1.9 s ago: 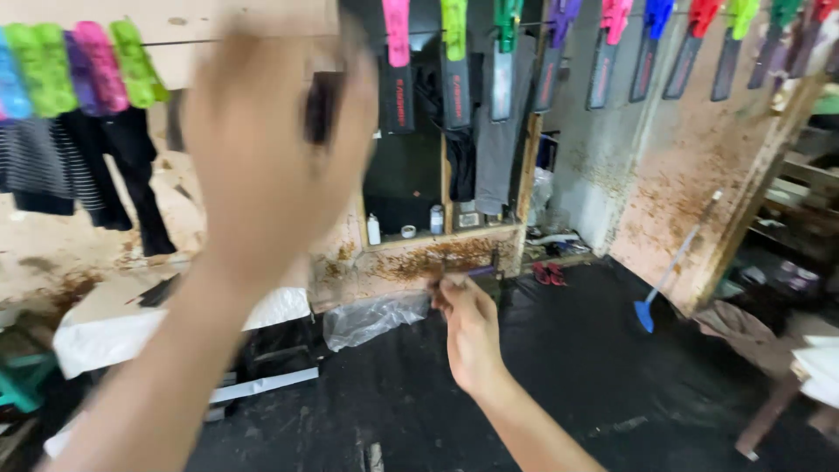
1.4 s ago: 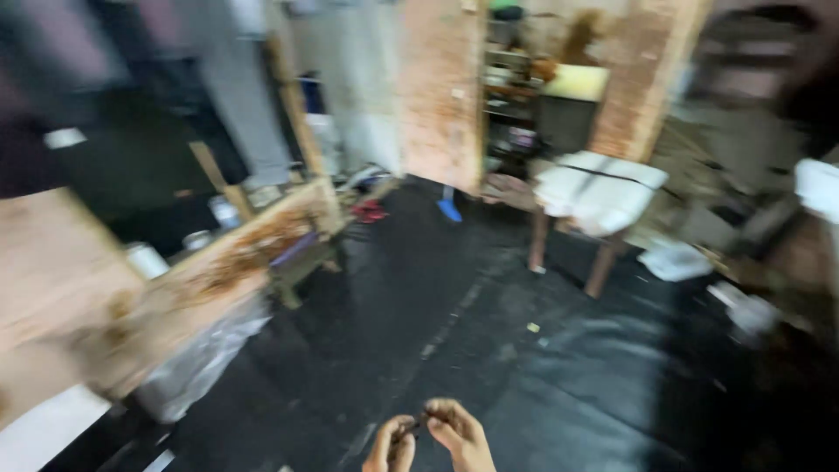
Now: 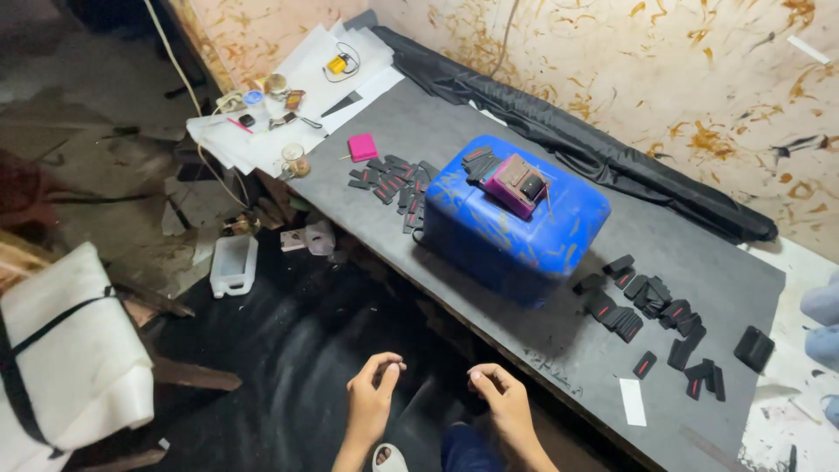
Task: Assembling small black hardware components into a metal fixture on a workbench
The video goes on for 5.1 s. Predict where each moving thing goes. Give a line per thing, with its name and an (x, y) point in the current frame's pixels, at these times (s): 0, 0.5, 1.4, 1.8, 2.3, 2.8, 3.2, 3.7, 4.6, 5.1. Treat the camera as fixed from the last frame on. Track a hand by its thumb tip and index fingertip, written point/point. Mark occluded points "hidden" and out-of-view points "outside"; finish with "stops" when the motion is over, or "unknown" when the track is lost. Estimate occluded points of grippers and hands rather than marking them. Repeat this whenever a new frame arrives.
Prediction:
black rectangular tag with red lettering: (476, 156) (476, 156) (480, 149) (500, 159) (518, 191) (527, 193) (557, 188) (546, 169) stops
left hand: (396, 367)/(403, 362) (445, 182)/(449, 176) (473, 146)/(477, 147) (498, 165)/(501, 164) (507, 182)/(508, 181) (512, 190)/(511, 190) (501, 180)/(508, 180) (472, 182)/(479, 182) stops
right hand: (474, 375)/(469, 378) (499, 251)/(495, 253) (530, 190)/(524, 192) (509, 168)/(516, 163) (547, 202)/(550, 196) (530, 199)/(537, 195) (553, 187)/(555, 186) (544, 169)/(544, 168) (547, 176)/(547, 173) (543, 176)/(545, 171)

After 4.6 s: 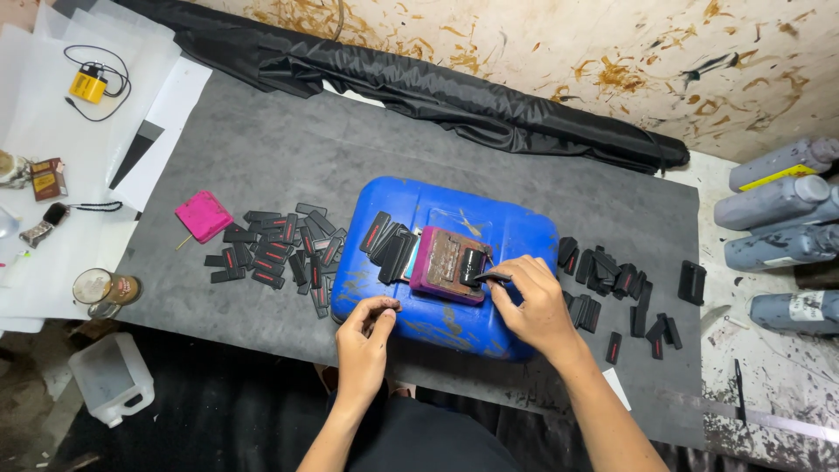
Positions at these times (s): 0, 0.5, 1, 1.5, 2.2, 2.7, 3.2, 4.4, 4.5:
black rectangular tag with red lettering: (493, 277) (490, 270) (482, 275) (487, 281) (505, 306) (499, 329) (499, 283) stops
left hand: (390, 312)/(397, 305) (387, 315)/(394, 308) (383, 317)/(390, 309) (386, 316)/(393, 309) (428, 313)/(431, 296) (478, 329)/(471, 325) (415, 312)/(417, 298) (396, 318)/(400, 307) (397, 318)/(401, 307)
right hand: (491, 280)/(490, 277) (485, 277)/(487, 273) (481, 278)/(485, 273) (497, 281)/(504, 280) (506, 311)/(514, 308) (494, 333)/(501, 333) (491, 284)/(498, 285) (501, 279)/(506, 279) (502, 281)/(507, 279)

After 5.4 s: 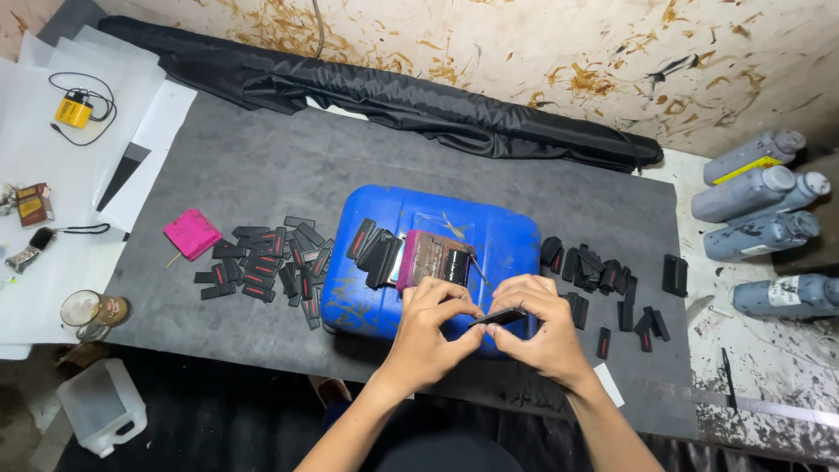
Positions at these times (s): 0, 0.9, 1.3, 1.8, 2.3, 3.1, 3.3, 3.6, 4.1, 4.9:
black rectangular tag with red lettering: (498, 317) (458, 265) (467, 270) (467, 269) (465, 272) (476, 277) (476, 276) (476, 278) (488, 278) (494, 330)
left hand: (484, 329)/(479, 321) (379, 316)/(380, 300) (381, 314)/(383, 298) (384, 316)/(385, 301) (382, 316)/(383, 301) (385, 317)/(385, 302) (385, 317)/(386, 303) (385, 318)/(385, 303) (383, 317)/(385, 302) (473, 333)/(471, 310)
right hand: (486, 323)/(494, 321) (455, 270)/(461, 267) (468, 274)/(475, 272) (469, 276)/(474, 274) (470, 273)/(472, 272) (486, 280)/(492, 274) (487, 279)/(493, 274) (489, 280)/(495, 275) (496, 286)/(503, 278) (486, 339)/(486, 340)

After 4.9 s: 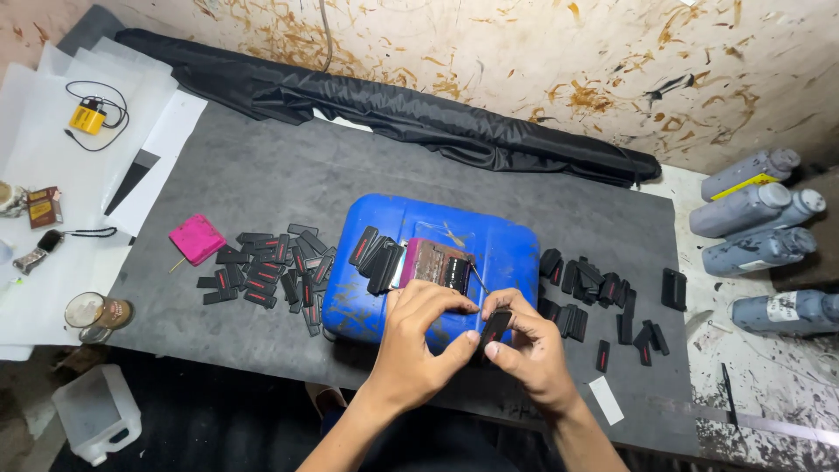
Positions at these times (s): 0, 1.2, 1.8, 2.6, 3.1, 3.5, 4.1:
black rectangular tag with red lettering: (494, 334) (493, 269) (468, 263) (467, 253) (465, 262) (471, 266) (478, 269)
left hand: (475, 336)/(473, 314) (378, 338)/(383, 325) (365, 346)/(369, 335) (363, 339)/(366, 330) stops
right hand: (487, 343)/(487, 344) (490, 275)/(495, 276) (468, 268)/(475, 267) (466, 261)/(470, 258) (471, 267)/(475, 262) (480, 269)/(485, 264) (489, 269)/(497, 266)

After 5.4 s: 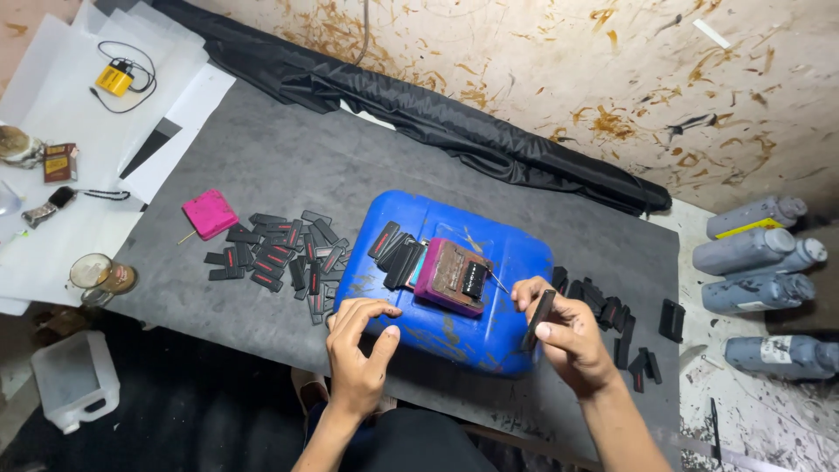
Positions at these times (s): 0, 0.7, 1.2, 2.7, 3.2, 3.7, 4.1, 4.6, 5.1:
black rectangular tag with red lettering: (539, 319) (519, 366) (512, 410) outside outside outside hidden hidden hidden
left hand: (394, 329)/(399, 319) (496, 368)/(495, 340) (489, 397)/(487, 389) outside outside outside unknown
right hand: (537, 329)/(536, 331) (505, 371)/(505, 368) (508, 408)/(515, 407) outside outside outside unknown

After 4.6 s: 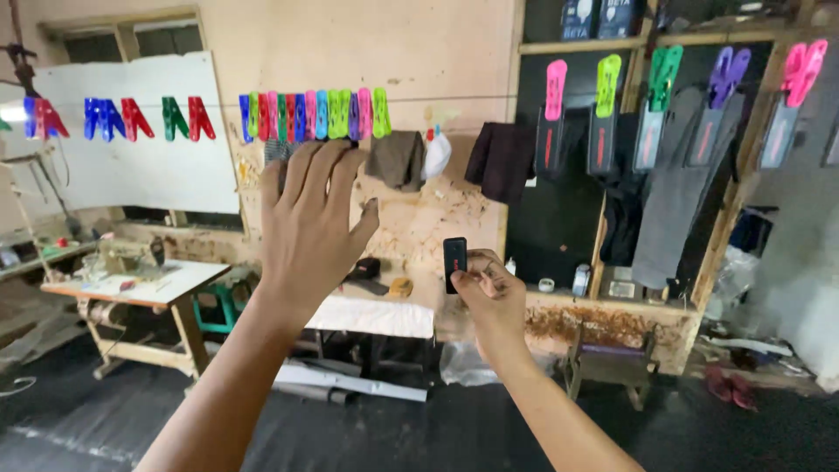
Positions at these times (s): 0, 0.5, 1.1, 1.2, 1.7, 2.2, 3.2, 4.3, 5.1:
black rectangular tag with red lettering: (455, 265) (429, 186) (440, 170) (438, 168) (431, 160) (428, 152) (436, 147) (491, 144) (491, 144)
lime green clothespin: (380, 113) (374, 109) (411, 77) (408, 83) (416, 97) (417, 100) (423, 101) (496, 96) (466, 101)
left hand: (368, 202)/(363, 162) (380, 116)/(361, 95) (425, 88)/(408, 85) (428, 82)/(398, 90) (429, 67)/(377, 88) (430, 71)/(382, 93) (435, 74)/(391, 98) (501, 72)/(517, 68) (409, 158)/(403, 171)
right hand: (452, 275)/(455, 278) (426, 192)/(430, 197) (433, 177)/(437, 183) (429, 174)/(436, 187) (424, 168)/(429, 176) (422, 160)/(424, 168) (425, 158)/(427, 160) (476, 251)/(465, 247) (508, 318)/(499, 330)

